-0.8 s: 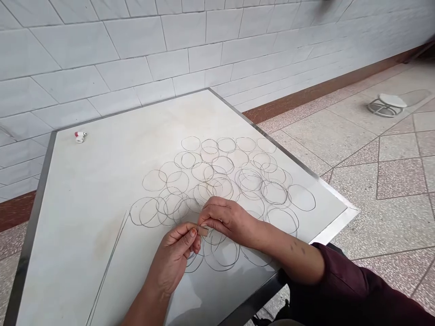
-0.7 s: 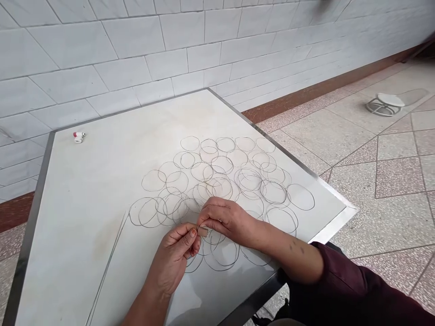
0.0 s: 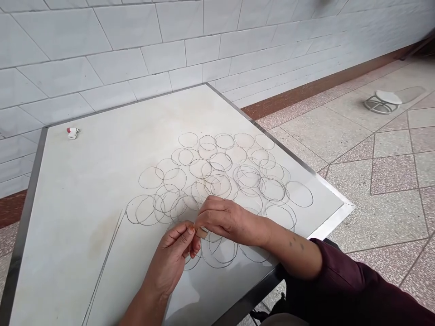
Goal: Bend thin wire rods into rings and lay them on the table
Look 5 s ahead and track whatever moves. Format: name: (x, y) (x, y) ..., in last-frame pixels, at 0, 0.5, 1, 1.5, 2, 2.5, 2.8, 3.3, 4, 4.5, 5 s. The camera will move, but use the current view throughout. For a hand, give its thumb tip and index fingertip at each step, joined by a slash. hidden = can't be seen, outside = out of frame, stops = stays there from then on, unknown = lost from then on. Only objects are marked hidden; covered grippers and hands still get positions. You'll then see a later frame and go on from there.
thin wire ring: (211, 234) (209, 234) (210, 234) (210, 233) (210, 233) (211, 232) (212, 232) (217, 239) stops
left hand: (194, 226)/(200, 238) (192, 225)/(194, 241) (193, 225)/(195, 242) (193, 225)/(197, 236) (194, 226)/(195, 238) (195, 224)/(197, 237) (197, 225)/(202, 232) (202, 230)/(204, 223) (204, 233)/(199, 216) (201, 233)/(198, 214) (202, 231)/(197, 212)
right hand: (202, 226)/(194, 228) (200, 222)/(199, 225) (200, 220)/(199, 223) (200, 218)/(199, 222) (200, 225)/(195, 225) (199, 227)/(196, 217) (200, 229)/(198, 222) (200, 238)/(191, 221) (208, 241)/(196, 226) (204, 226)/(199, 229) (203, 227)/(198, 230)

